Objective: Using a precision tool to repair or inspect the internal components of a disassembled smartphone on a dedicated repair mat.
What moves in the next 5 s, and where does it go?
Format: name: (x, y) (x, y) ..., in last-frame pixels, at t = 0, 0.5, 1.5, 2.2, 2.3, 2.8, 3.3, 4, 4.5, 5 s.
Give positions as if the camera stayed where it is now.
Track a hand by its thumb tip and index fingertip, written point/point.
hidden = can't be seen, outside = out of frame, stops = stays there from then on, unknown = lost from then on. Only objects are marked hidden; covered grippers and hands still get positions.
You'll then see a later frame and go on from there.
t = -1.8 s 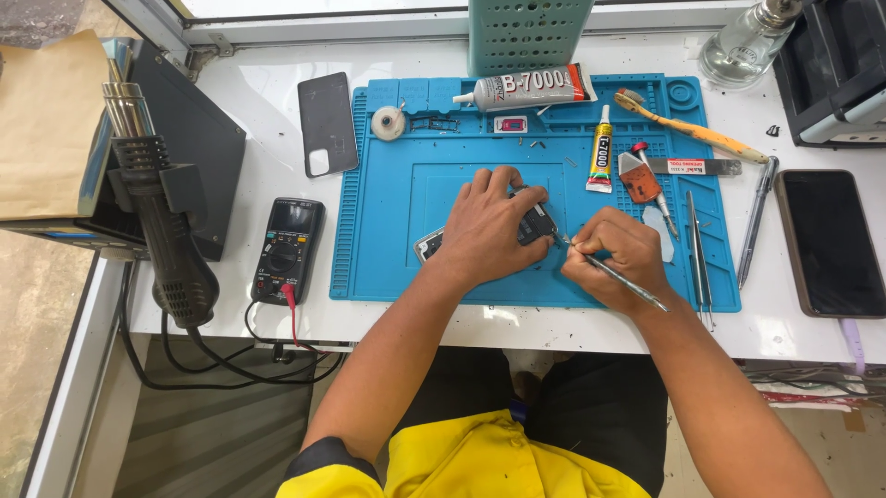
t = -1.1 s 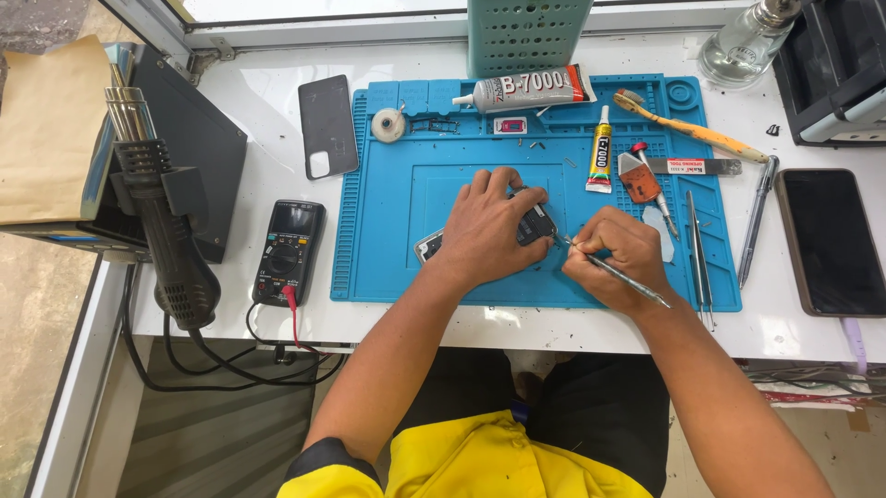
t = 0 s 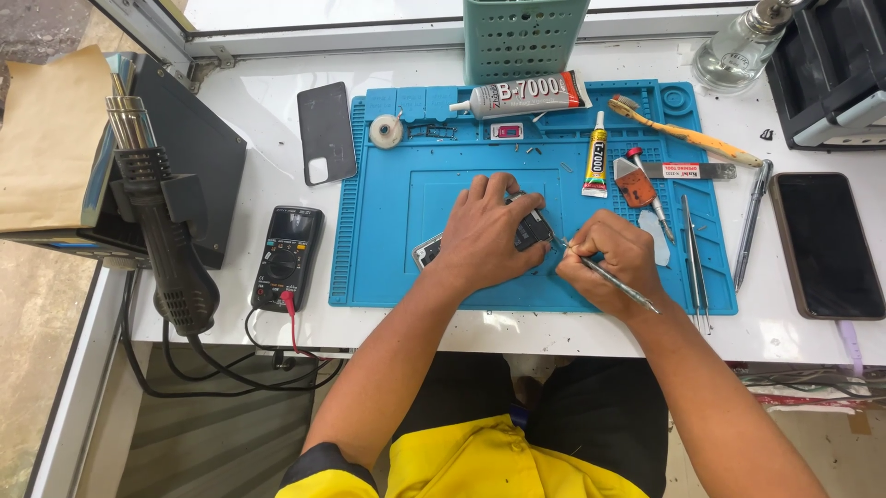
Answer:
thin metal precision knife: (608, 275) (619, 269) (617, 268) (616, 268) (616, 268) (617, 272) (600, 280) (614, 272) (613, 271) (614, 259)
right hand: (574, 245)/(582, 261) (574, 239)/(585, 253) (568, 238)/(584, 251) (566, 241)/(579, 253) (567, 241)/(578, 253) (570, 240)/(584, 255) (566, 244)/(574, 262) (568, 241)/(576, 256) (570, 239)/(577, 256) (563, 238)/(576, 243)

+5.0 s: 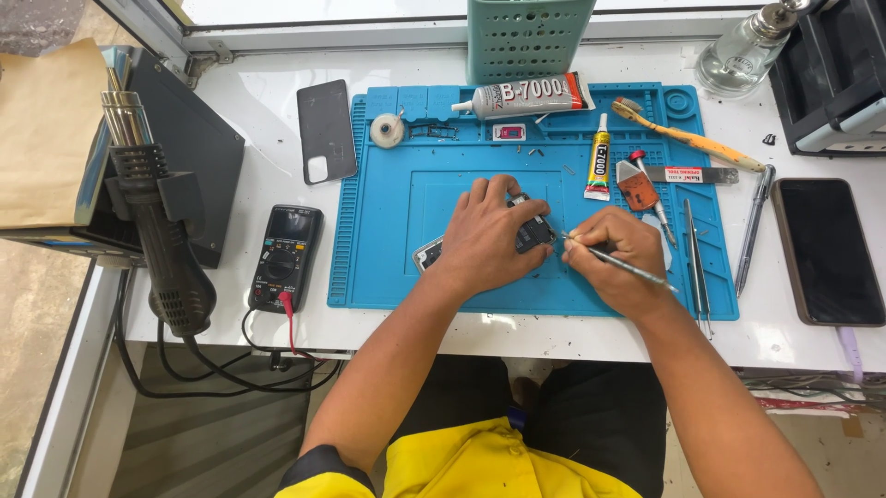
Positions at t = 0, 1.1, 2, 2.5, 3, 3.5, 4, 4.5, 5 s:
left hand: (542, 251)/(543, 211) (541, 238)/(538, 231) (532, 223)/(541, 222) (571, 259)/(569, 262) (572, 419)/(573, 428) (581, 487)/(617, 452) (551, 189)/(560, 179) (545, 208)/(536, 189) (540, 207)/(523, 189)
right hand: (566, 241)/(579, 246) (594, 226)/(599, 233) (590, 226)/(596, 235) (588, 227)/(594, 236) (581, 230)/(589, 238) (575, 232)/(587, 239) (584, 227)/(590, 239) (584, 227)/(590, 236) (583, 225)/(587, 221)

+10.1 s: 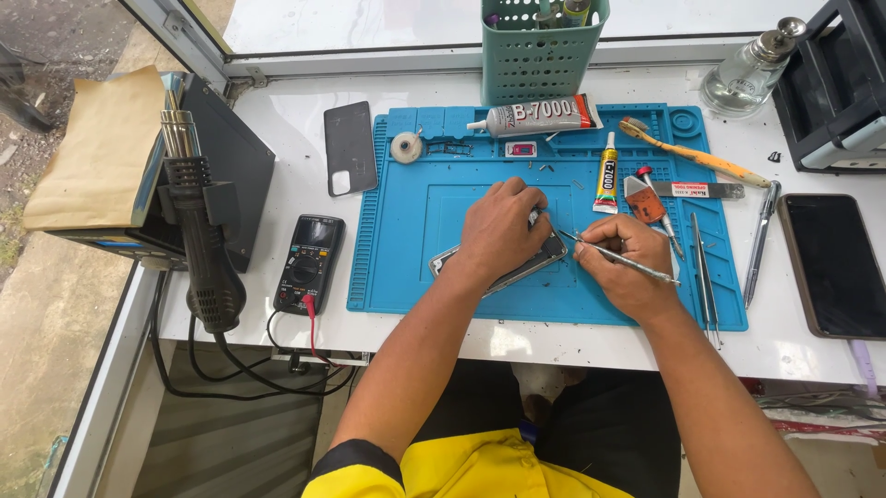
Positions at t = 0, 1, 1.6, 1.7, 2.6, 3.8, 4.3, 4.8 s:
thin metal precision knife: (620, 259) (637, 270) (628, 277) (627, 278) (625, 284) (626, 283) (641, 276) (623, 283)
right hand: (579, 239)/(586, 241) (587, 252)/(594, 257) (581, 253)/(587, 264) (580, 253)/(586, 262) (578, 256)/(584, 267) (578, 256)/(584, 266) (586, 253)/(594, 259) (573, 257)/(584, 265)

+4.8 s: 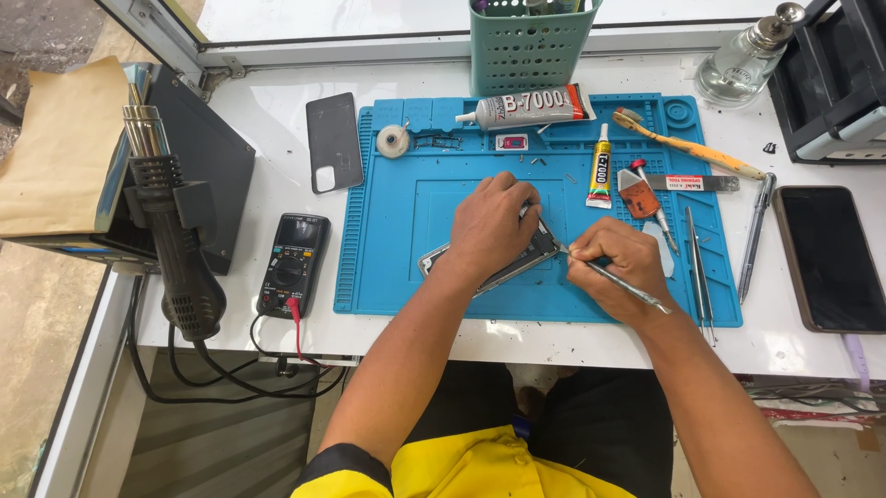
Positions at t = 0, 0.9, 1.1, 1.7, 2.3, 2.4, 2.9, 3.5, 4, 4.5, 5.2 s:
left hand: (534, 207)/(532, 203) (534, 207)/(532, 203) (534, 207)/(533, 203) (532, 207)/(532, 204) (534, 207)/(534, 203) (533, 206)/(534, 204) (533, 207)/(533, 205) (533, 207)/(534, 204) (534, 206)/(533, 203) (533, 207)/(534, 203) (546, 230)/(549, 224)
right hand: (565, 253)/(576, 262) (565, 252)/(573, 263) (562, 248)/(571, 258) (573, 248)/(580, 252) (558, 250)/(569, 254) (558, 247)/(568, 252) (566, 248)/(575, 251) (561, 245)/(568, 250) (566, 246)/(577, 249) (557, 248)/(566, 254) (574, 235)/(583, 240)

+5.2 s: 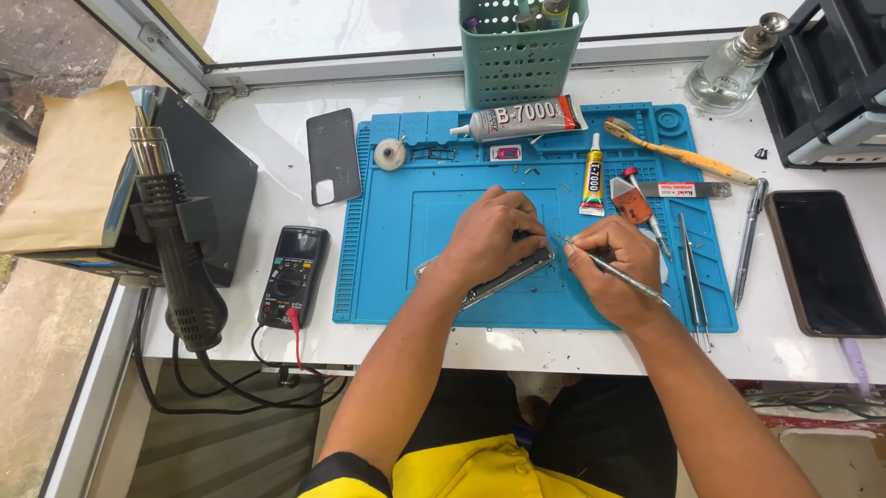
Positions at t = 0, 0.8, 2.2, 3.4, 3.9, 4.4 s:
thin metal precision knife: (616, 273) (618, 273) (602, 276) (601, 274) (605, 266) (593, 274)
left hand: (540, 239)/(542, 233) (522, 186)/(515, 220) (513, 218)/(517, 207) stops
right hand: (567, 243)/(576, 248) (567, 241)/(573, 248) (554, 252)/(562, 253) (553, 249)/(560, 254) (559, 241)/(563, 243) (548, 249)/(557, 253)

